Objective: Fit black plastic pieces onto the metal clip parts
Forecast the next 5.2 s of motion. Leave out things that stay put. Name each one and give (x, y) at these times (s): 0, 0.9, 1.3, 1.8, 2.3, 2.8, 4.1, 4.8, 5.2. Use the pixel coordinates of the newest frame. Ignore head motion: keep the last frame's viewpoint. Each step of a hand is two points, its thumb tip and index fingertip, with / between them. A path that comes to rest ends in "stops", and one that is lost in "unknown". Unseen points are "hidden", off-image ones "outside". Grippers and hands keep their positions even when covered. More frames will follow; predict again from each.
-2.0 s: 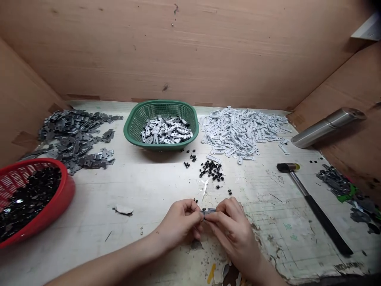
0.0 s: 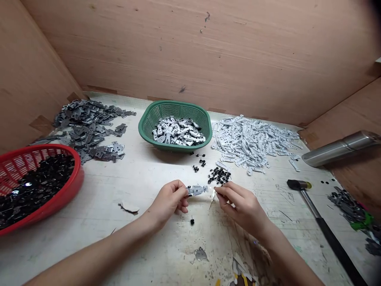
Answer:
gray metal clip base: (197, 191) (198, 195) (198, 195) (199, 199) (199, 200) (199, 198) hidden hidden hidden
white clip top piece: hidden (227, 166) (224, 163) (205, 197) (203, 197) (202, 196) hidden hidden hidden
black plastic wheel piece: (215, 189) (206, 195) (206, 195) (208, 200) (207, 201) (208, 197) hidden hidden hidden
bunch of gray metal plates: (98, 146) (98, 146) (98, 146) (98, 146) (98, 146) (98, 146) (97, 145) (140, 188) (169, 199)
left hand: (188, 190)/(185, 195) (191, 194)/(187, 199) (191, 194)/(187, 198) (192, 196)/(188, 199) (192, 197)/(188, 200) (191, 196)/(189, 200) (114, 128)/(87, 117) (156, 164)/(146, 159) (168, 249)/(161, 205)
right hand: (222, 196)/(215, 194) (234, 170)/(230, 167) (232, 166)/(226, 167) (209, 193)/(210, 198) (204, 191)/(207, 195) (212, 197)/(213, 197) (189, 247)/(176, 229) (195, 217)/(183, 211) (208, 222)/(203, 211)

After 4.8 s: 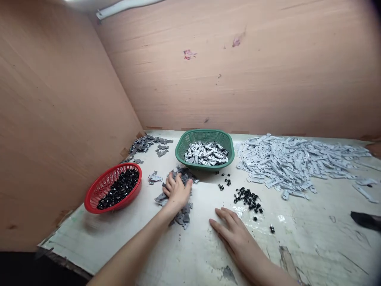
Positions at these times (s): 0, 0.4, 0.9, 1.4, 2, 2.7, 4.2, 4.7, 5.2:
black plastic wheel piece: (222, 237) (222, 237) (222, 237) (233, 221) (245, 205) (247, 203) (236, 211) (236, 217) (236, 217)
bunch of gray metal plates: (177, 197) (199, 209) (211, 200) (208, 200) (205, 200) (208, 201) (204, 194) stops
left hand: (189, 179)/(181, 175) (199, 255)/(193, 213) (222, 239)/(221, 218) (224, 242)/(222, 220) (218, 231)/(219, 216) (207, 225)/(219, 220) (239, 212)/(234, 214) (234, 214)/(232, 214) (235, 215)/(231, 215)
right hand: (223, 232)/(211, 223) (235, 237)/(229, 226) (234, 238)/(231, 230) (245, 226)/(244, 227) (249, 208)/(249, 206) (251, 206)/(252, 206) (244, 213)/(240, 211) (243, 217)/(238, 215) (241, 215)/(239, 219)

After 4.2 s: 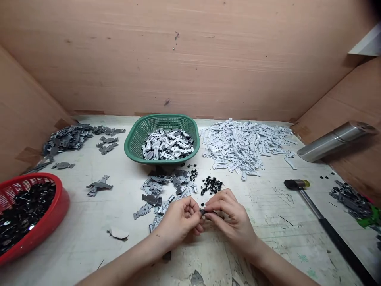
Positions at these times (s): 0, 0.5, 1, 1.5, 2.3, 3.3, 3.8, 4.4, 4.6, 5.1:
gray metal clip base: (211, 212) (207, 212) (207, 215) (207, 214) (212, 221) stops
white clip top piece: hidden hidden hidden hidden hidden hidden hidden (243, 177) (244, 176) (241, 205)
black plastic wheel piece: (202, 208) (200, 213) (200, 213) (200, 214) (204, 222) (202, 217) stops
black plastic wheel piece: hidden hidden hidden hidden (230, 212) (222, 216) (218, 219) stops
left hand: (205, 213)/(200, 216) (200, 216)/(198, 217) (201, 217)/(197, 219) (200, 216)/(196, 218) (205, 222)/(199, 223) (203, 215)/(198, 217) stops
right hand: (211, 213)/(206, 213) (209, 218)/(204, 218) (208, 217)/(206, 221) (208, 220)/(204, 222) (234, 216)/(235, 219) (234, 216)/(229, 220) (225, 225)/(221, 228) (245, 198)/(238, 193) (254, 176)/(243, 176) (244, 203)/(233, 192)

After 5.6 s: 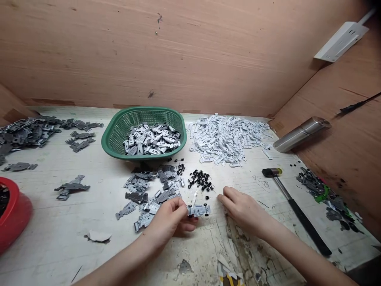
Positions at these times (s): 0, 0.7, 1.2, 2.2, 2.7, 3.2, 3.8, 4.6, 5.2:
gray metal clip base: (199, 211) (198, 211) (198, 212) (200, 215) (192, 170) hidden hidden hidden hidden
gray metal clip base: hidden hidden hidden hidden hidden hidden hidden (196, 205) (204, 208)
white clip top piece: (219, 197) (214, 211) (201, 209) (202, 213) (192, 168) hidden hidden hidden hidden
black plastic wheel piece: (189, 211) (190, 211) (189, 211) (193, 214) (182, 167) hidden hidden hidden hidden
black plastic wheel piece: (206, 210) (206, 209) (206, 210) (210, 214) (200, 172) hidden hidden hidden hidden
black plastic wheel piece: (207, 198) (207, 198) (207, 198) (207, 198) (207, 198) (207, 198) (215, 197) (206, 204) (197, 212)
left hand: (191, 208)/(185, 211) (191, 208)/(185, 212) (193, 207)/(185, 212) (197, 212)/(189, 214) (180, 186)/(179, 179) (166, 190)/(165, 193) (151, 184)/(161, 175) (198, 205)/(194, 200) (198, 204)/(194, 211)
right hand: (228, 202)/(219, 202) (228, 213)/(232, 221) (211, 208)/(218, 218) (212, 216)/(215, 219) (199, 178)/(200, 183) (211, 190)/(210, 195) (220, 199)/(213, 199) (211, 207)/(204, 209) (208, 215)/(201, 217)

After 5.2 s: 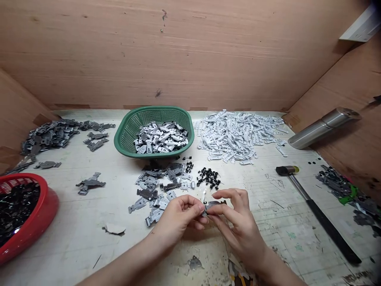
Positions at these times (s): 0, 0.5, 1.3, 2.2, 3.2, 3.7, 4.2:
gray metal clip base: (213, 207) (212, 207) (212, 211) (213, 211) (211, 210) (211, 214) (211, 215)
white clip top piece: hidden hidden hidden hidden (233, 177) (214, 212) (212, 212)
black plastic wheel piece: hidden (225, 194) (221, 209) (220, 209) (219, 210) stops
left hand: (206, 202)/(203, 208) (205, 201)/(201, 208) (207, 204)/(202, 210) (209, 205)/(200, 212) (205, 209)/(197, 212) (204, 211)/(196, 213) (206, 214)/(198, 215)
right hand: (217, 213)/(210, 215) (235, 197)/(228, 196) (229, 216)/(224, 218) (226, 203)/(228, 213) (242, 181)/(236, 180) (223, 210)/(219, 211) (222, 213)/(223, 210)

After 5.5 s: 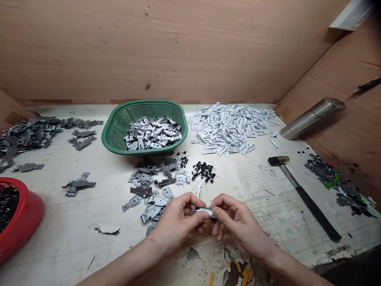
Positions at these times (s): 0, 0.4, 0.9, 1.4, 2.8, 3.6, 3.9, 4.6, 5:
gray metal clip base: (204, 214) (206, 215) (202, 212) (201, 213) (201, 211) (197, 206) (197, 209) (201, 210) (170, 122)
white clip top piece: (205, 212) (210, 214) (208, 211) (205, 213) (204, 211) (204, 206) (203, 208) (204, 209) (175, 122)
black plastic wheel piece: (213, 216) (214, 212) (211, 212) (208, 214) (210, 211) (208, 207) (208, 208) (211, 209) hidden
left hand: (212, 212)/(204, 209) (212, 213)/(206, 211) (211, 208)/(208, 212) (207, 208)/(208, 216) (208, 208)/(208, 213) (205, 202)/(204, 209) (207, 203)/(203, 210) (210, 208)/(208, 214) (184, 188)/(182, 178)
right hand: (214, 208)/(211, 213) (212, 220)/(213, 220) (221, 209)/(217, 213) (215, 213)/(212, 215) (212, 212)/(210, 216) (214, 219)/(213, 205) (214, 217)/(210, 215) (212, 212)/(214, 218) (190, 134)/(190, 137)

